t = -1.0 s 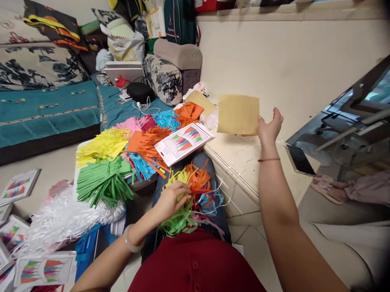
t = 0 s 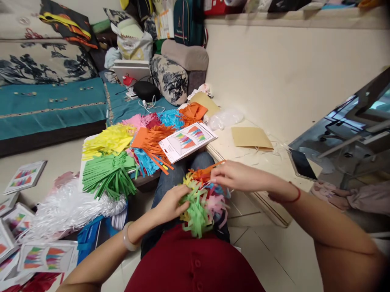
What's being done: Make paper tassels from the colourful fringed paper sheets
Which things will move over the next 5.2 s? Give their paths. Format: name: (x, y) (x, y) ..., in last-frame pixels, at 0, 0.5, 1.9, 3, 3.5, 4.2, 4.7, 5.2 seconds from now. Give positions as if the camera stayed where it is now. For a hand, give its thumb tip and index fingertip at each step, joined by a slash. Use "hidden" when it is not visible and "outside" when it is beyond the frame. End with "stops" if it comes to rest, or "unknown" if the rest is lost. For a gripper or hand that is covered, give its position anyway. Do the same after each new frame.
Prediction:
multicoloured tassel garland: (201, 201) (193, 184) (150, 192) (163, 213) (169, 202) (180, 204) (183, 206) (184, 215)
left hand: (189, 201)/(191, 197) (149, 201)/(147, 205) (139, 151)/(139, 150) (180, 147)/(184, 160) (177, 142)/(170, 151) (179, 159)/(182, 164) (179, 159)/(182, 165) (183, 164)/(185, 174)
right hand: (213, 179)/(216, 187) (192, 126)/(204, 134) (177, 139)/(190, 145) (175, 86)/(180, 103) (191, 141)/(190, 145) (182, 171)/(185, 173) (185, 170)/(188, 172) (186, 171)/(190, 174)

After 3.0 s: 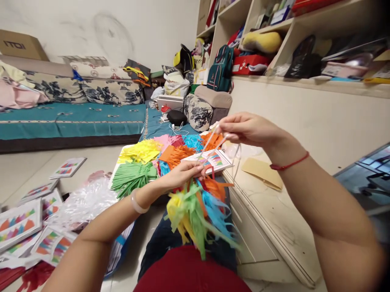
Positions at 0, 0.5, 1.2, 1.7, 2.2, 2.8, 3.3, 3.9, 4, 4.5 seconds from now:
multicoloured tassel garland: (196, 209) (191, 211) (194, 220) (198, 221) (198, 228) (198, 212) (205, 217) (201, 213) (201, 209) (200, 216)
left hand: (207, 167)/(206, 178) (202, 163)/(196, 169) (200, 178)/(201, 182) (201, 177)/(202, 183) (204, 182)/(204, 191) (201, 170)/(207, 175) (204, 169)/(206, 177) (207, 165)/(210, 171) (208, 170)/(210, 177) (204, 161)/(209, 166)
right hand: (215, 128)/(214, 137) (213, 164)/(211, 168) (199, 190)/(201, 192) (203, 189)/(204, 192) (204, 190)/(205, 194) (203, 183)/(205, 187) (206, 176)/(206, 178) (205, 181)/(206, 185) (207, 178)/(208, 181) (202, 181)/(205, 184)

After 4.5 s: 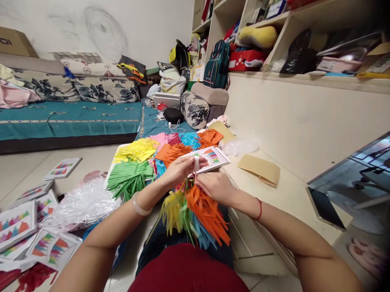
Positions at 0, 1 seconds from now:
multicoloured tassel garland: (195, 213) (196, 201)
right hand: (197, 178)/(200, 181) (210, 163)/(209, 166)

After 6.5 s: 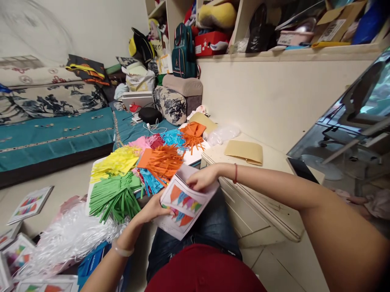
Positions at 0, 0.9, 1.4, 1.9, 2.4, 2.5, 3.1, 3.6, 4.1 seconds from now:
white printed garland package: (186, 203) (193, 201) (195, 203) (192, 205) (199, 206) stops
left hand: (176, 211)/(177, 191) (191, 214)/(188, 213) (192, 219)/(190, 214) (191, 218)/(189, 210) (194, 223)/(191, 218) (193, 223)/(190, 217) (177, 201)/(169, 186) (177, 183)/(176, 184) (186, 185)/(189, 185)
right hand: (185, 191)/(182, 191) (213, 179)/(210, 167) (197, 208)/(199, 212) (203, 189)/(201, 180) (189, 209)/(204, 210) (188, 208)/(200, 211) (206, 184)/(203, 183) (205, 182)/(205, 184) (202, 185)/(198, 184)

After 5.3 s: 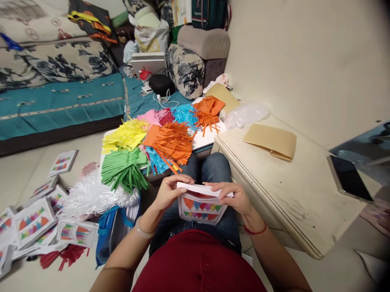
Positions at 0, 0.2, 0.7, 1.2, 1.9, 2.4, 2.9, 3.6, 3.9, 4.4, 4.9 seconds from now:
white printed garland package: (202, 204) (202, 204) (201, 205) (200, 203) (205, 206) (208, 211) (206, 216) (203, 214) (202, 215) (206, 216) (206, 214)
tan sticker backing sheet: (271, 141) (271, 141) (271, 141) (271, 141) (271, 137) (250, 145) (221, 198) (226, 198) (221, 189) (217, 188) (221, 197)
left hand: (187, 189)/(188, 184) (185, 190)/(186, 187) (184, 189)/(187, 188) (191, 194)/(193, 190) (210, 193)/(209, 184) (210, 201)/(210, 190) (201, 206)/(201, 197) (202, 202)/(201, 199) (196, 204)/(199, 199) (198, 210)/(199, 203) (200, 206)/(199, 201)
right hand: (219, 203)/(219, 199) (219, 203)/(219, 201) (220, 203)/(219, 201) (214, 198)/(214, 194) (275, 148)/(282, 140) (273, 143)/(272, 133) (232, 190)/(227, 183) (230, 199)/(219, 185) (240, 191)/(232, 181) (235, 185)/(228, 181) (220, 194)/(218, 187)

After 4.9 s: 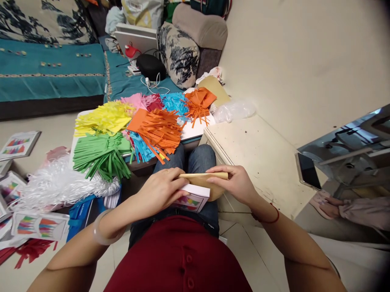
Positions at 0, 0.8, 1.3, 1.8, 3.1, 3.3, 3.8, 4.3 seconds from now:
white printed garland package: (192, 199) (188, 198) (193, 199) (191, 199) (179, 187) stops
tan sticker backing sheet: (207, 182) (206, 186) (206, 187) (203, 185) (193, 158) (195, 156) stops
left hand: (187, 190)/(185, 187) (184, 190)/(183, 189) (188, 193)/(185, 191) (188, 190)/(186, 189) (181, 169)/(187, 169) (180, 168)/(188, 167) (177, 168)/(192, 166) (180, 170)/(192, 166)
right hand: (207, 180)/(205, 174) (212, 175)/(208, 175) (203, 177)/(201, 179) (203, 176)/(199, 175) (186, 166)/(181, 164) (186, 165)/(183, 163) (189, 166)/(189, 162) (187, 167)/(186, 165)

